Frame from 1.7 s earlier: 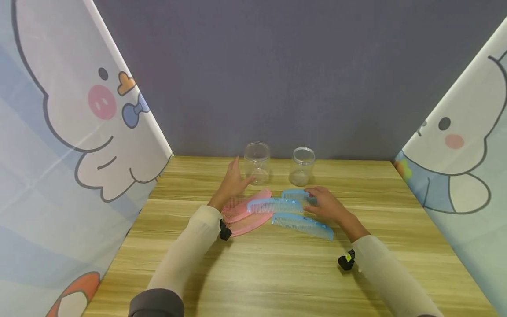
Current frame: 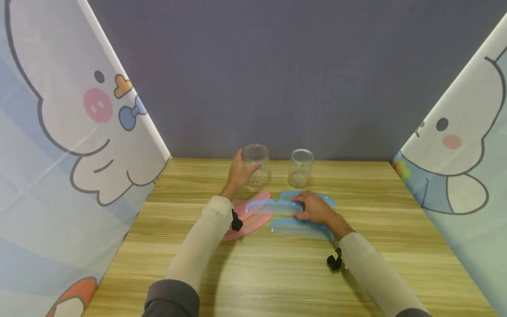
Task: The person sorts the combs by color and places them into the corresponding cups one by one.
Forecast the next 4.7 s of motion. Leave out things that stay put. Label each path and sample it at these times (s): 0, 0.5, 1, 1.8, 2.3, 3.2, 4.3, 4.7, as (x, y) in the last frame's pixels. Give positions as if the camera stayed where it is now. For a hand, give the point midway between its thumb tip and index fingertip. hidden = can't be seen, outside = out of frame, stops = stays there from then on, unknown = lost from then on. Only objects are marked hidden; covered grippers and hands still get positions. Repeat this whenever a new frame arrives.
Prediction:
blue plastic comb: (274, 206) (278, 199) (284, 186) (284, 159) (278, 156) (258, 159) stops
right hand: (293, 211) (298, 205) (304, 194) (305, 166) (296, 160) (290, 147) (312, 175) (320, 190)

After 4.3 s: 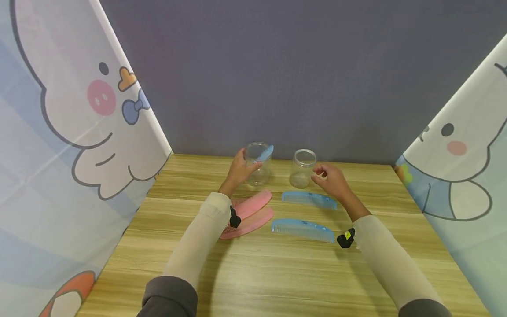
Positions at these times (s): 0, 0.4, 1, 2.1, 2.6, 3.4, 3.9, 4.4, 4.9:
blue plastic comb: (310, 198) (310, 198) (310, 198) (310, 195) (308, 194) (308, 181) (308, 170) (303, 160) (294, 152)
right hand: (315, 176) (322, 192) (324, 203) (327, 203) (326, 201) (327, 189) (328, 177) (322, 166) (313, 156)

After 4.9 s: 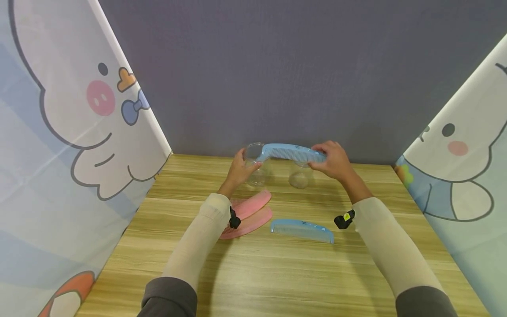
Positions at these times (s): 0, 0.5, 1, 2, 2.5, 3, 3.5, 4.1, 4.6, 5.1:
blue plastic comb: (294, 152) (285, 148) (278, 149) (261, 157) stops
right hand: (313, 157) (303, 151) (292, 147) (298, 153) (302, 171) (309, 195) (313, 210) (317, 227) (318, 237) (320, 234)

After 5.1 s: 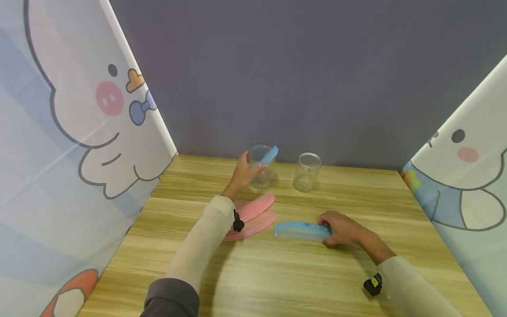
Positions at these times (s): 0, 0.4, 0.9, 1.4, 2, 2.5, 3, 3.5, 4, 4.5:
blue plastic comb: (306, 230) (305, 229) (305, 229) (306, 228) (307, 227) (310, 218) (309, 206) (309, 194) (307, 181) (307, 169)
right hand: (324, 238) (322, 237) (323, 236) (324, 234) (326, 234) (328, 226) (329, 215) (328, 205) (327, 191) (326, 180)

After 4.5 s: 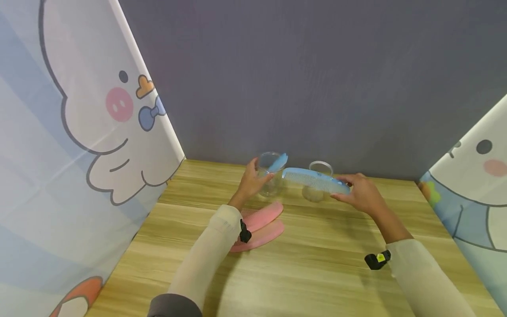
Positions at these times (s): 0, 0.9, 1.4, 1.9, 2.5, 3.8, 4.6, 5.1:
blue plastic comb: (317, 178) (314, 165) (304, 160) (293, 159) (274, 170) stops
left hand: (264, 166) (264, 166) (264, 165) (264, 165) (264, 168) (241, 231) (239, 229) (241, 225)
right hand: (337, 189) (335, 173) (322, 164) (308, 156) (316, 157) (327, 173) stops

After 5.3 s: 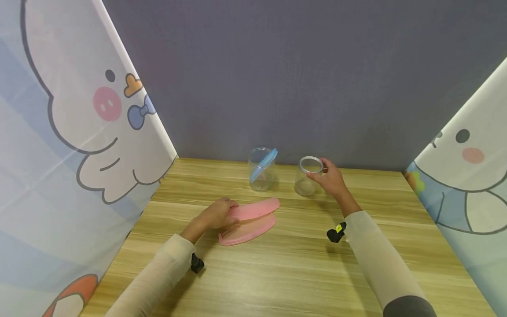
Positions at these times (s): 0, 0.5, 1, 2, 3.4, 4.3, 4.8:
pink plastic comb: (253, 210) (253, 209) (256, 206) (272, 187) (286, 173) (290, 166) (296, 163)
left hand: (236, 218) (237, 218) (238, 215) (252, 198) (272, 179) (279, 164) (283, 158)

